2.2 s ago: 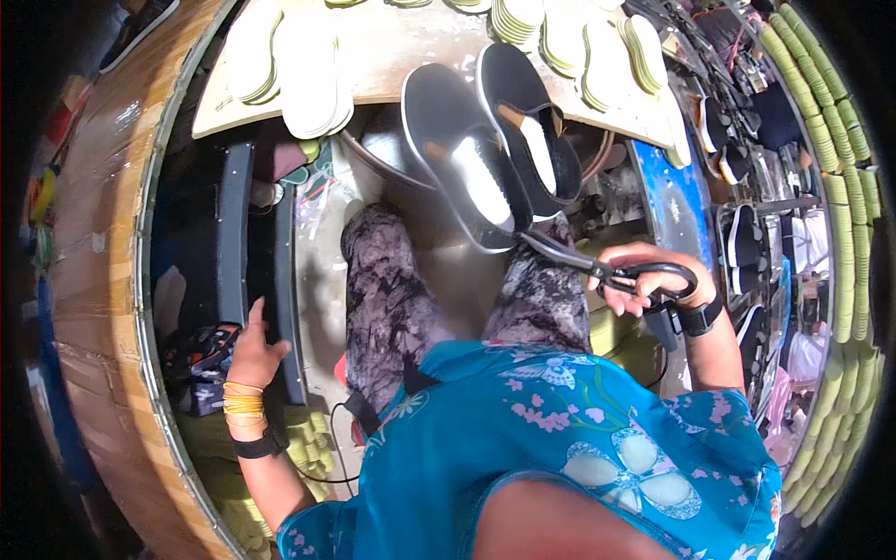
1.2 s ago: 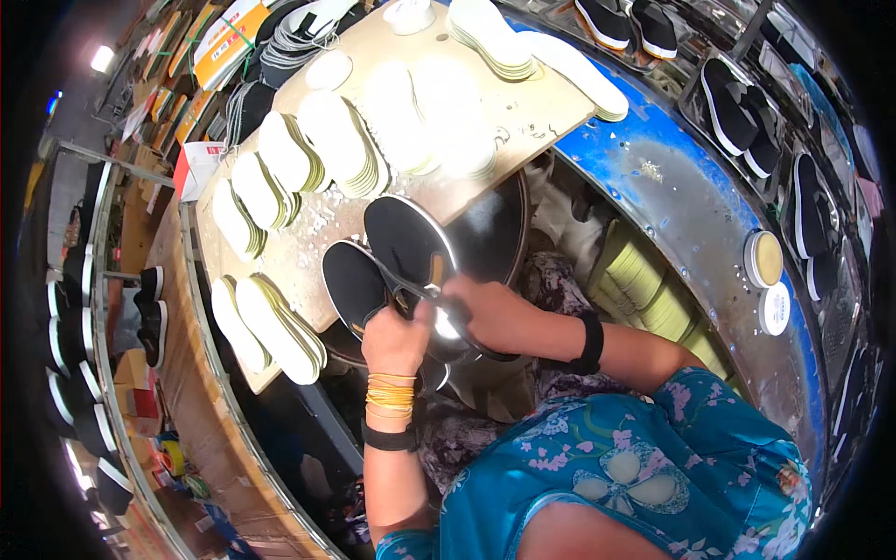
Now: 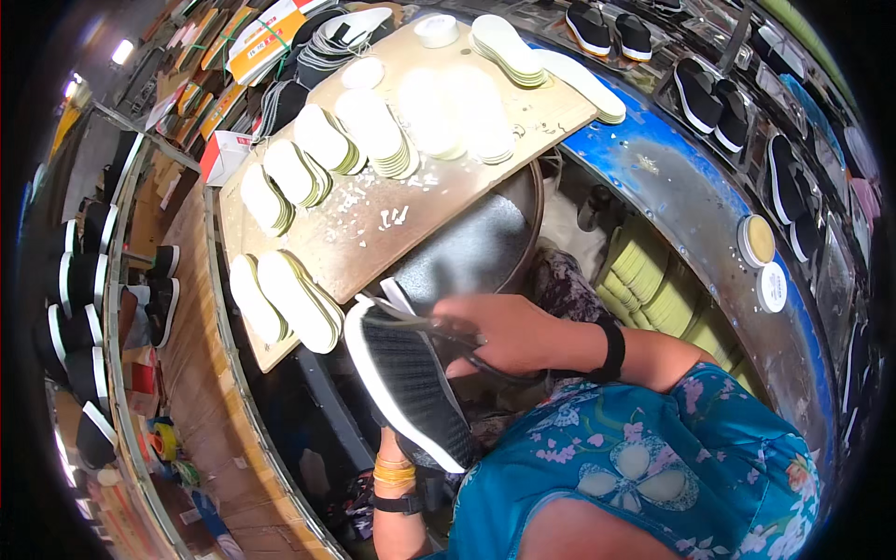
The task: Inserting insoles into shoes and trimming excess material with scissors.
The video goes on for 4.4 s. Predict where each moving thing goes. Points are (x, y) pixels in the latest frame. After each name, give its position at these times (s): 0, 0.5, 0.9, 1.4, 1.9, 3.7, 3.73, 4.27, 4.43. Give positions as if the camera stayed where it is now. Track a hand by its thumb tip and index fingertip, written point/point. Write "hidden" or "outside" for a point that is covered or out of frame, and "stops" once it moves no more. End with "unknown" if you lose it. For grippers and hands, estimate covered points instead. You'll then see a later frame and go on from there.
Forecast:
black-handled scissors: (448, 333) (503, 258) (694, 201) (701, 208) stops
pair of black slip-ons with tan trim: (409, 385) (386, 373) (377, 346) (429, 274) (423, 269) stops
white insole: (263, 199) (263, 199) (263, 199) (263, 199) (257, 195) (407, 340) (403, 338) (404, 295) (403, 303)
white insole: (290, 171) (290, 171) (290, 171) (290, 171) (287, 175) (490, 315) (488, 314) (472, 271) (459, 264)
left hand: (401, 401)/(407, 376) (382, 415)/(394, 389) (375, 365)/(394, 337) (429, 329)/(417, 311) (278, 225)/(262, 213) (423, 403)/(426, 374) (415, 396)/(418, 368) (415, 334)/(416, 325) (421, 342)/(418, 335)
right hand: (450, 363)/(445, 319) (491, 269)/(499, 245) (702, 206)/(706, 192) (572, 215)/(564, 191) (320, 196)/(313, 187) (541, 361)/(529, 353) (541, 355)/(528, 347) (496, 296)/(493, 294) (488, 299)/(486, 296)

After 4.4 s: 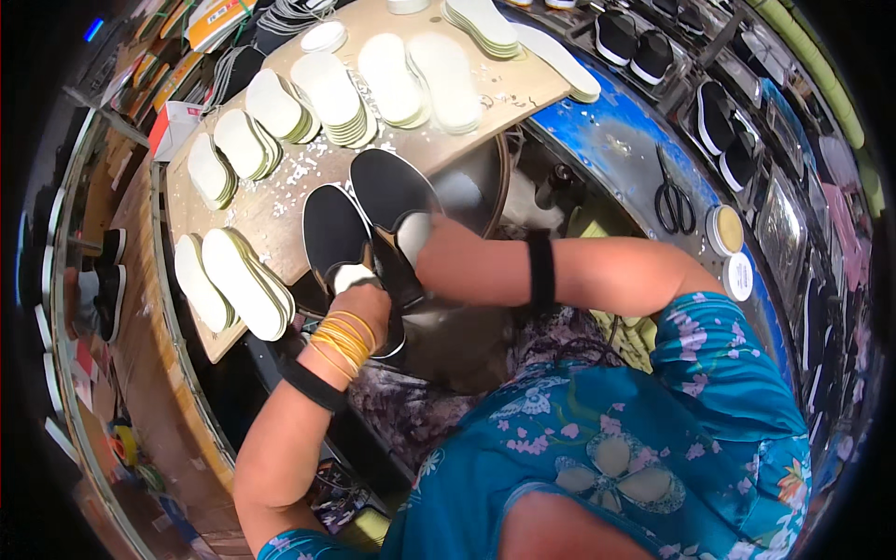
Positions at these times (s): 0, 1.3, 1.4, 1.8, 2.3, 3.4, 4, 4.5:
black-handled scissors: (671, 193) (671, 193) (671, 193) hidden hidden (668, 185) (568, 177) (459, 260)
pair of black slip-ons with tan trim: (374, 235) (121, 322) stops
pair of black shoes with orange soles: outside outside outside outside outside (365, 230) (328, 292) (368, 352)
left hand: (373, 324)/(370, 315) (91, 318)/(85, 315) (147, 266)/(148, 267) (406, 337)/(404, 329) (402, 320)/(398, 308) (397, 239)/(381, 263) (336, 329)/(338, 328) (345, 387)/(341, 359)
right hand: (447, 277)/(444, 273) (413, 191)/(400, 182) (440, 105)/(430, 102) outside outside (674, 207)/(674, 203) (587, 224)/(560, 174) (477, 287)/(453, 248)

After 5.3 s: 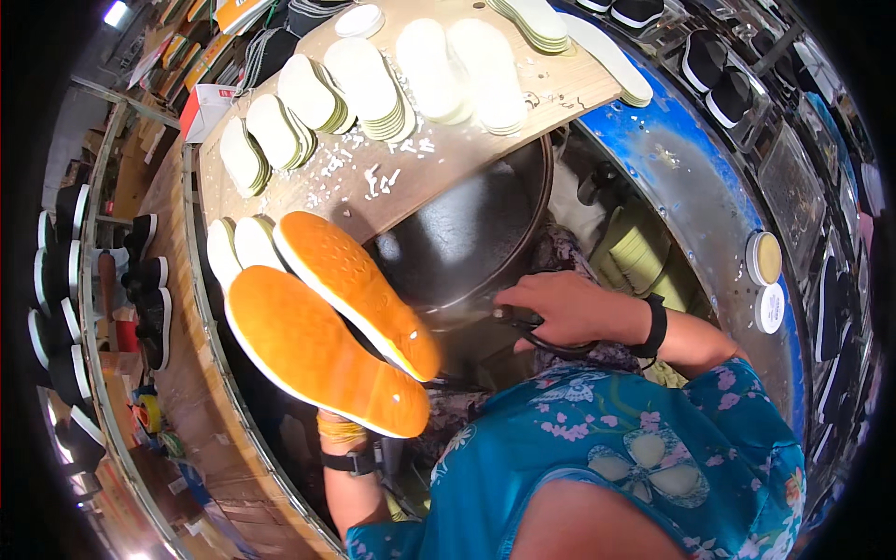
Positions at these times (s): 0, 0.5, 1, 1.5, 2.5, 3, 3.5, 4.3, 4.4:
black-handled scissors: (507, 316) (475, 323) (490, 340) (387, 349) outside outside (375, 421) (509, 258) (497, 277)
pair of black shoes with orange soles: (339, 325) (343, 329) (340, 333) outside hidden hidden hidden hidden hidden
pair of black shoes with white-edged soles: (623, 8) (623, 8) hidden hidden hidden outside (394, 259) (350, 326) (365, 353)
left hand: (340, 353)/(355, 340) (379, 346)/(394, 329) (349, 367)/(329, 345) outside (446, 315)/(442, 303) (451, 300)/(445, 293) (353, 316)/(348, 301) (352, 354)/(354, 342) (355, 378)/(351, 355)
right hand: (519, 350)/(501, 302) (502, 342)/(486, 307) (501, 319)/(482, 274) (440, 340)/(414, 303) outside outside (431, 382)/(386, 367) (501, 295)/(481, 242) (488, 312)/(465, 254)

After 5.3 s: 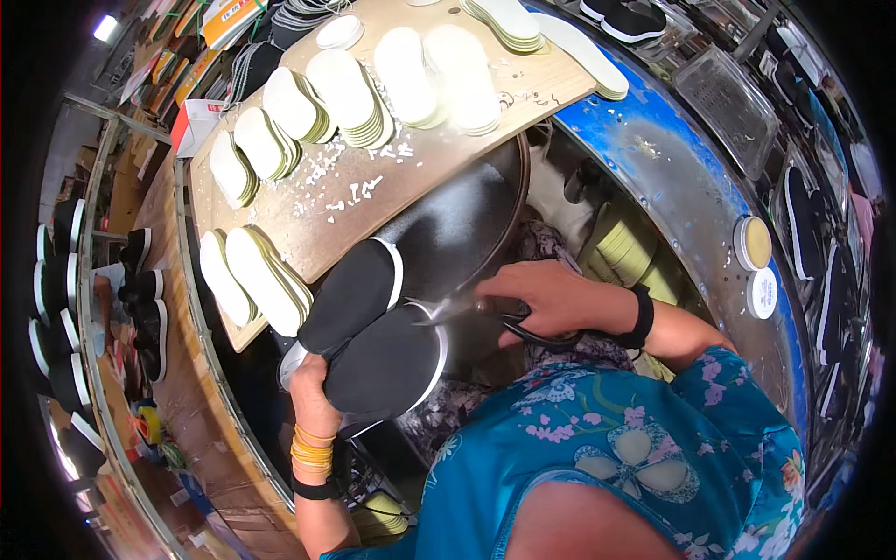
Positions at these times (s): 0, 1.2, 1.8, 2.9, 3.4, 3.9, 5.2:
black-handled scissors: (490, 308) (462, 344) (456, 309) hidden hidden hidden (358, 334)
pair of black shoes with white-edged soles: (367, 336) (340, 314) (264, 488) outside stops
pair of black shoes with white-edged soles: (623, 17) (623, 17) hidden hidden hidden hidden (363, 238)
left hand: (346, 367)/(336, 360) (339, 360)/(365, 329) (235, 492)/(231, 493) (444, 281)/(431, 272) (446, 286)/(434, 273) (443, 288)/(436, 275) (314, 427)/(308, 411)
right hand: (506, 340)/(485, 296) (484, 368)/(461, 330) (455, 342)/(445, 300) unknown

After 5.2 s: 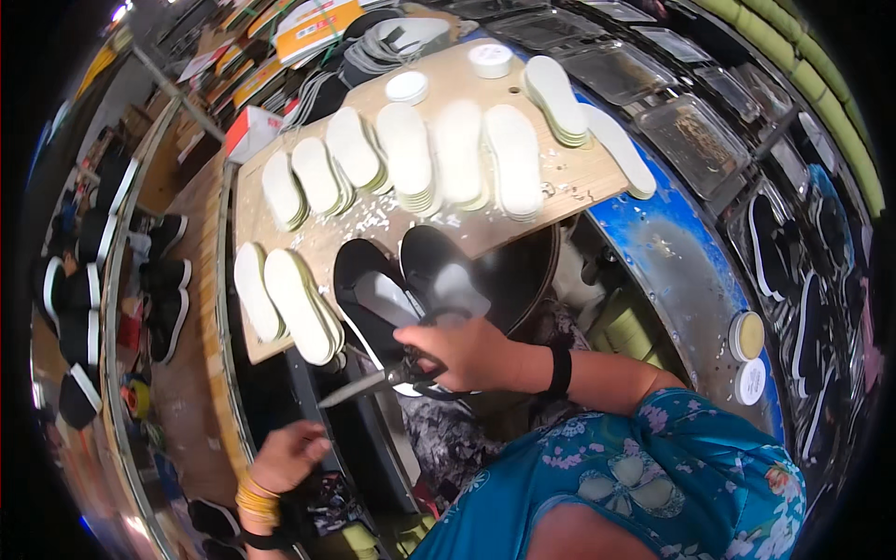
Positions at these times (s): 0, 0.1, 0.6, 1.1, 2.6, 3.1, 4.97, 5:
black-handled scissors: (392, 375) (393, 390) (453, 335) (539, 298) (478, 390) (481, 394) (266, 545) (267, 549)
pair of black shoes with white-edged soles: (413, 297) (409, 302) (424, 305) (400, 332) (349, 392) (365, 383) outside outside
left hand: (326, 447)/(321, 432) (324, 419)/(316, 404) (390, 349)/(369, 330) (377, 357)/(370, 366) (400, 420)/(409, 411) (421, 389)/(434, 382) outside outside
right hand: (426, 370)/(399, 331) (427, 387)/(393, 350) (457, 361)/(453, 314) (531, 310)/(522, 287) (489, 422)/(476, 381) (497, 419)/(479, 382) (278, 549)/(269, 541) (276, 552)/(269, 544)

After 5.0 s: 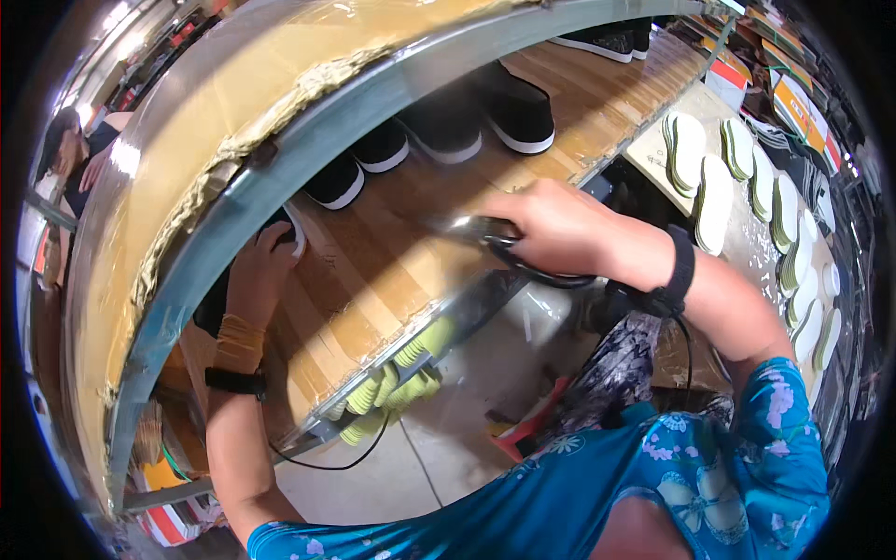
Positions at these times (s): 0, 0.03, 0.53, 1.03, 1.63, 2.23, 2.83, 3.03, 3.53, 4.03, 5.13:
black-handled scissors: (483, 228) (472, 230) (373, 220) (322, 228) (313, 233) (664, 274) (823, 458) (820, 456) (850, 426) (730, 339) (762, 369)
pair of black shoes with white-edged soles: (255, 259) (256, 258) (242, 238) (244, 234) (251, 229) (331, 208) hidden hidden hidden hidden hidden
pair of black shoes with white-edged soles: hidden hidden hidden hidden hidden hidden (850, 432) (843, 428) hidden (725, 295) (644, 314)
left hand: (288, 260)/(291, 248) (287, 262)/(289, 251) (276, 249)/(275, 246) (270, 241)/(269, 240) (273, 236)/(271, 236) (554, 325)/(567, 306) (705, 357)/(705, 350) (706, 359)/(703, 348) (715, 348)/(710, 337) (705, 293)/(693, 276) (696, 326)/(700, 316)
right hand: (501, 253)/(498, 233) (488, 251)/(486, 233) (405, 226)/(395, 215) (355, 219)/(336, 209) (341, 225)/(328, 218) (658, 299)/(656, 262) (812, 465)/(827, 458) (809, 466)/(824, 458) unknown

